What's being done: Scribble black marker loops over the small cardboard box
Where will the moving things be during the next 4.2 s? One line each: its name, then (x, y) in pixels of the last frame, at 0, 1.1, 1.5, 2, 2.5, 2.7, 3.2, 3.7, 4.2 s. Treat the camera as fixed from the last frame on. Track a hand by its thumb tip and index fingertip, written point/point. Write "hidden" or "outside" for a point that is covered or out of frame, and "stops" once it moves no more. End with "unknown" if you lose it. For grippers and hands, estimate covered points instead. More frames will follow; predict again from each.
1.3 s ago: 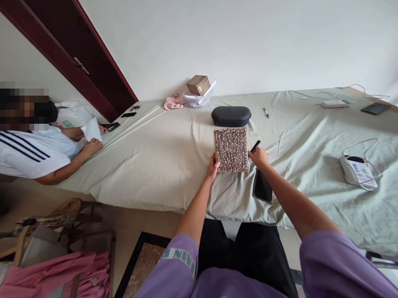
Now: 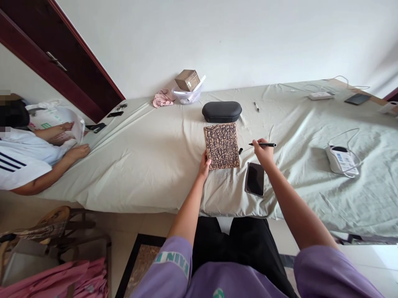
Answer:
black marker: (264, 145) (252, 156) (245, 157) (235, 148) (233, 146) (235, 147) (255, 142) (247, 144) (246, 143)
right hand: (253, 141)/(255, 147) (246, 152)/(246, 147) (234, 148)/(233, 150) (223, 141)/(224, 144) (221, 139)/(224, 145) (222, 138)/(224, 143) (246, 146)/(247, 145) (242, 148)/(241, 147) (242, 147)/(241, 147)

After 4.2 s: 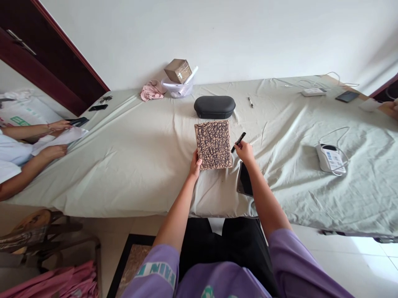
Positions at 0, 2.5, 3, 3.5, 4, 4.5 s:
black smartphone: (244, 180) (205, 159) (204, 160) (230, 172) (246, 180) (252, 180)
right hand: (235, 146)/(234, 145) (214, 147)/(196, 150) (214, 148)/(196, 151) unknown

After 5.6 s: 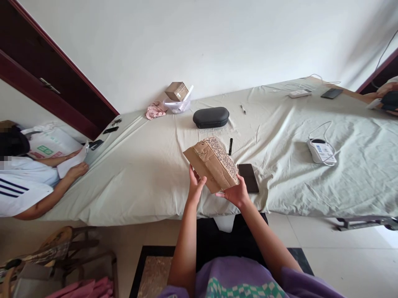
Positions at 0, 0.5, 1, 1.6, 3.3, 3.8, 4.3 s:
cardboard box with black scribbled loops: (211, 164) (209, 161) (211, 155) (206, 163) (210, 159) (214, 168) (225, 165)
left hand: (205, 176)/(193, 160) (212, 179)/(201, 164) (206, 178)/(195, 161) (200, 173)/(191, 170) (189, 173)/(184, 173) unknown
right hand: (235, 173)/(221, 174) (226, 183)/(224, 169) (232, 181)/(227, 166) (223, 189)/(215, 179) (222, 186)/(226, 163) (240, 191)/(247, 149) (253, 188)/(266, 151)

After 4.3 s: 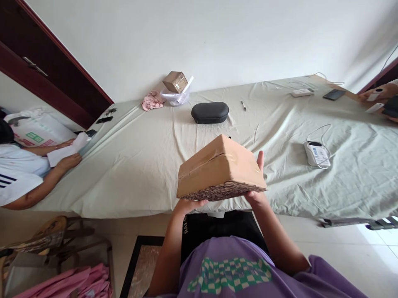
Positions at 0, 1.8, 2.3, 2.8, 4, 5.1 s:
cardboard box with black scribbled loops: (221, 170) (209, 202) (223, 187) (214, 181) (205, 189) (211, 165)
black marker: (227, 143) (227, 143) (227, 143) (227, 143) (227, 143) (233, 151)
right hand: (247, 192)/(263, 153) (235, 198)/(228, 176) unknown

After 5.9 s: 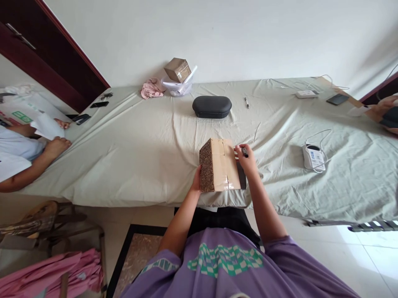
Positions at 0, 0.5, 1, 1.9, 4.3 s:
black marker: (244, 151) (241, 159) (245, 156) (217, 139) (233, 149)
right hand: (235, 145)/(236, 149) (229, 155)/(236, 151) (239, 150)/(241, 138) (210, 139)/(212, 140) (229, 153)/(229, 147)

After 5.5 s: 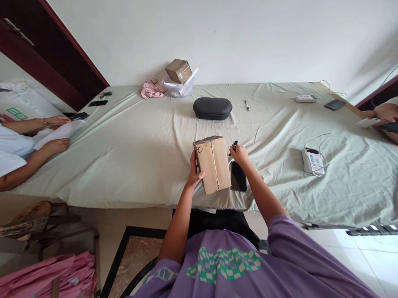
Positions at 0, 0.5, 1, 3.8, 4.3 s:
black marker: (234, 147) (234, 145) (228, 148) (220, 141) (220, 141)
black smartphone: (238, 177) (238, 177) (238, 177) (207, 179) (253, 173)
left hand: (204, 172)/(195, 149) (204, 172)/(196, 150) (204, 173)/(196, 150) (205, 181)/(193, 168) (227, 180)/(207, 165)
right hand: (231, 147)/(231, 150) (230, 150)/(230, 149) (226, 151)/(230, 151) (217, 170)/(193, 171) (259, 168)/(245, 166)

